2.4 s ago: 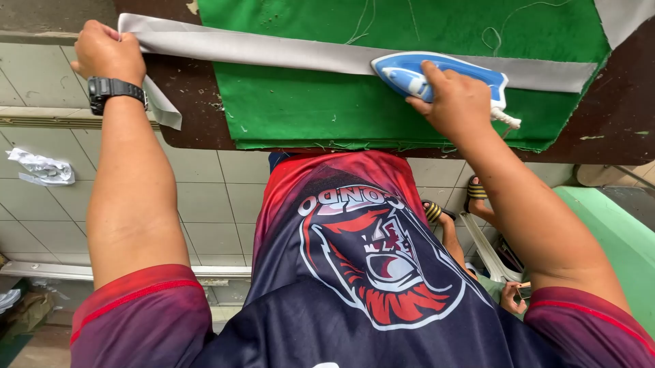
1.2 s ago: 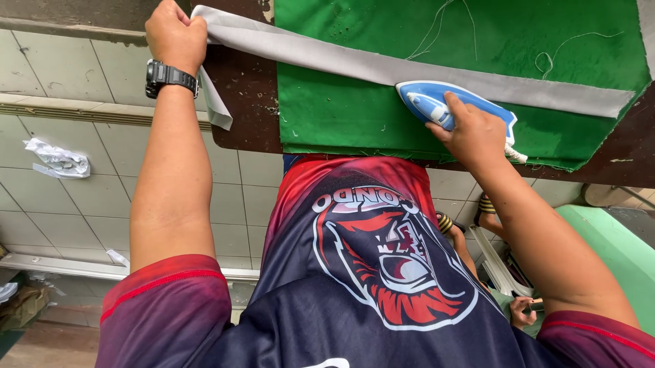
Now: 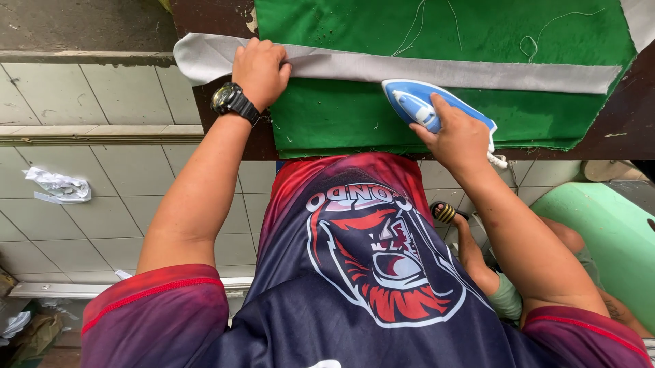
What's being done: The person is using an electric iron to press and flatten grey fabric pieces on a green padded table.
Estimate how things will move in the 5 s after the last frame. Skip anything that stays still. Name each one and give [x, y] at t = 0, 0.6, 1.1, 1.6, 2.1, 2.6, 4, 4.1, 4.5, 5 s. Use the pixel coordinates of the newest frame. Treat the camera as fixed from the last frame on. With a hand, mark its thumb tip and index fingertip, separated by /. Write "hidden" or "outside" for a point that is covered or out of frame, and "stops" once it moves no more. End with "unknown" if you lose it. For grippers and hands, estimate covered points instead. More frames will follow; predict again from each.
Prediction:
blue and white electric iron: [438, 112] [404, 92] [455, 111] [435, 96] [410, 89] [450, 94] [409, 89] [399, 87] [368, 79] [396, 91]
long grey fabric strip: [363, 67] [352, 64] [366, 68] [363, 68] [343, 66] [355, 68] [339, 68] [333, 65] [298, 62] [329, 68]
left hand: [287, 64]/[280, 65] [287, 59]/[279, 58] [289, 57]/[281, 54] [287, 59]/[282, 51] [285, 59]/[279, 55] [286, 60]/[279, 52] [287, 60]/[274, 56] [286, 60]/[274, 57] [217, 69]/[217, 86] [219, 53]/[219, 57]
right hand: [414, 127]/[435, 96] [376, 108]/[394, 80] [437, 120]/[456, 91] [417, 109]/[435, 77] [383, 107]/[396, 72] [425, 111]/[441, 76] [379, 111]/[391, 78] [368, 109]/[380, 75] [338, 100]/[348, 64] [370, 109]/[383, 78]

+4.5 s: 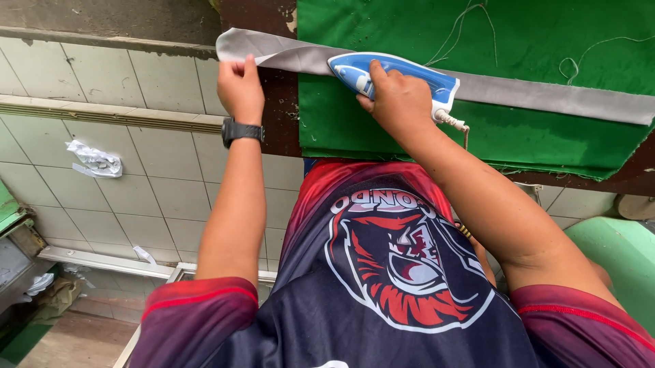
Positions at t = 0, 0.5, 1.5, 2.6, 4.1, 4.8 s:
blue and white electric iron: [395, 81] [422, 96] [387, 84] [439, 90] [563, 107] [531, 105]
long grey fabric strip: [327, 58] [357, 67] [325, 57] [367, 66] [399, 73] [389, 73]
left hand: [248, 58]/[247, 74] [252, 43]/[252, 47] [248, 36]/[252, 48] [245, 37]/[250, 45] [367, 69]/[364, 67] [347, 70]/[341, 67]
right hand: [363, 100]/[376, 65] [394, 112]/[410, 82] [354, 100]/[371, 67] [406, 108]/[425, 74] [526, 127]/[549, 97] [491, 124]/[516, 92]

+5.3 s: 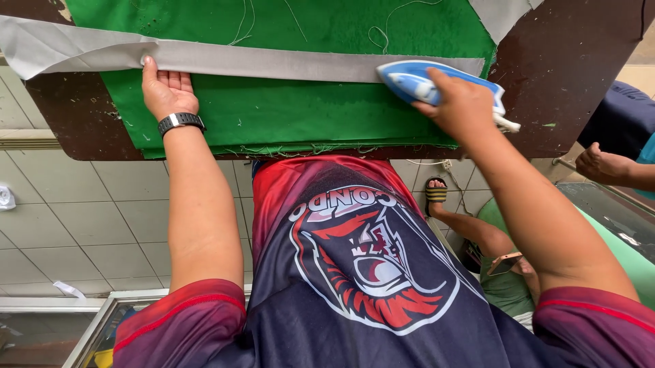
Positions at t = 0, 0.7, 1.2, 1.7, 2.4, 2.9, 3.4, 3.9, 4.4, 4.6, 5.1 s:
blue and white electric iron: [441, 86] [519, 109] [518, 96] [455, 111] [384, 85] [435, 82] [510, 105] [329, 70] [461, 90] [479, 94] [507, 100]
right hand: [417, 107]/[431, 69] [549, 87]/[548, 90] [561, 79]/[554, 96] [495, 95]/[475, 72] [359, 104]/[368, 63] [416, 101]/[421, 63] [491, 118]/[503, 82] [306, 93]/[306, 61] [443, 109]/[449, 71] [464, 112]/[472, 74] [493, 115]/[501, 77]

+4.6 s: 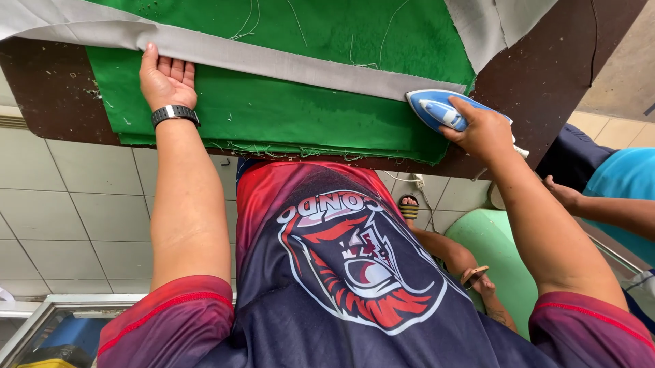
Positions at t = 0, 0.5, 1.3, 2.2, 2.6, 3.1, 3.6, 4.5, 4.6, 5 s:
blue and white electric iron: [457, 117] [481, 125] [260, 98] [237, 110] [256, 132] [206, 93] [182, 79] [155, 61] [148, 60] [150, 46]
long grey fabric strip: [215, 51] [215, 50] [166, 34] [165, 35] [177, 43] [174, 42] [164, 33] [130, 25] [128, 25] [113, 24]
left hand: [151, 44]/[158, 42] [150, 43]/[157, 41] [75, 24]/[78, 22] outside/[4, 15] [27, 34]/[23, 30] [37, 42]/[31, 18] outside/[24, 4] outside outside outside
right hand: [443, 131]/[453, 98] [468, 136]/[477, 104] [260, 90]/[262, 65] [228, 118]/[241, 85] [259, 131]/[263, 111] [206, 90]/[214, 68] [176, 71]/[186, 52] [150, 48]/[156, 32] [135, 49]/[150, 34] [133, 65]/[141, 23]

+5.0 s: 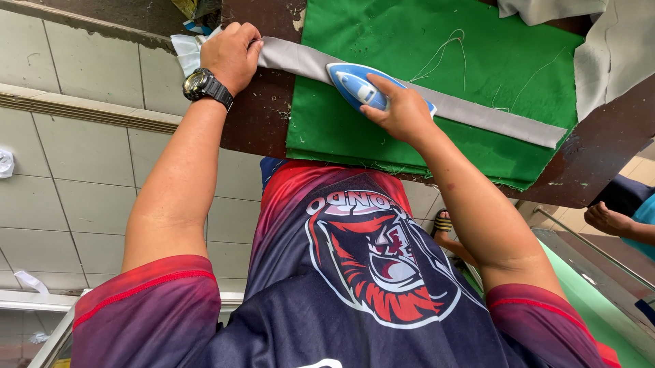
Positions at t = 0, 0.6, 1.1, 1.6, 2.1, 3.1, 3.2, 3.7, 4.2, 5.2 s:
blue and white electric iron: [379, 95] [357, 92] [400, 106] [424, 109] [493, 134] [447, 117] [476, 126] [563, 184] stops
long grey fabric strip: [330, 70] [340, 70] [343, 75] [354, 80] [359, 81] [368, 85] [365, 85] [377, 89] [392, 93] [408, 100]
left hand: [259, 41]/[255, 43] [259, 42]/[254, 43] [258, 41]/[251, 43] [255, 42]/[250, 42] [282, 72]/[274, 80] [323, 74]/[316, 76] [322, 73]/[314, 75] [342, 72]/[329, 80] [372, 84]/[362, 89] [368, 88]/[361, 92]
right hand: [364, 109]/[370, 76] [337, 107]/[341, 74] [384, 119]/[390, 89] [407, 125]/[411, 93] [490, 147]/[496, 120] [430, 133]/[435, 104] [461, 140]/[467, 111] [578, 179]/[592, 173] [582, 183]/[590, 180] [524, 137]/[510, 140]

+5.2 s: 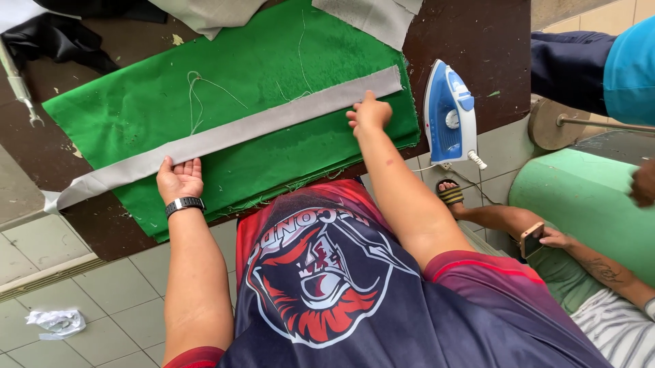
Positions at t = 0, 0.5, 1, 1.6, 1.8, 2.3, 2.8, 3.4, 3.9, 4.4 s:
blue and white electric iron: [450, 114] [451, 112] [390, 107] [393, 106] [395, 114] [396, 114] [409, 127] [383, 105] [396, 103] [365, 109]
left hand: [166, 155]/[174, 158] [150, 156]/[160, 158] [167, 145]/[174, 152] [167, 150]/[173, 148] [166, 150]/[173, 148] [165, 149]/[176, 154] stops
right hand: [371, 93]/[367, 102] [449, 98]/[474, 85] [382, 99]/[397, 75] [383, 98]/[398, 76] [386, 107]/[402, 86] [386, 106]/[403, 87] [398, 122]/[416, 101] [358, 123]/[362, 96] [374, 121]/[375, 95] [342, 129]/[340, 103]

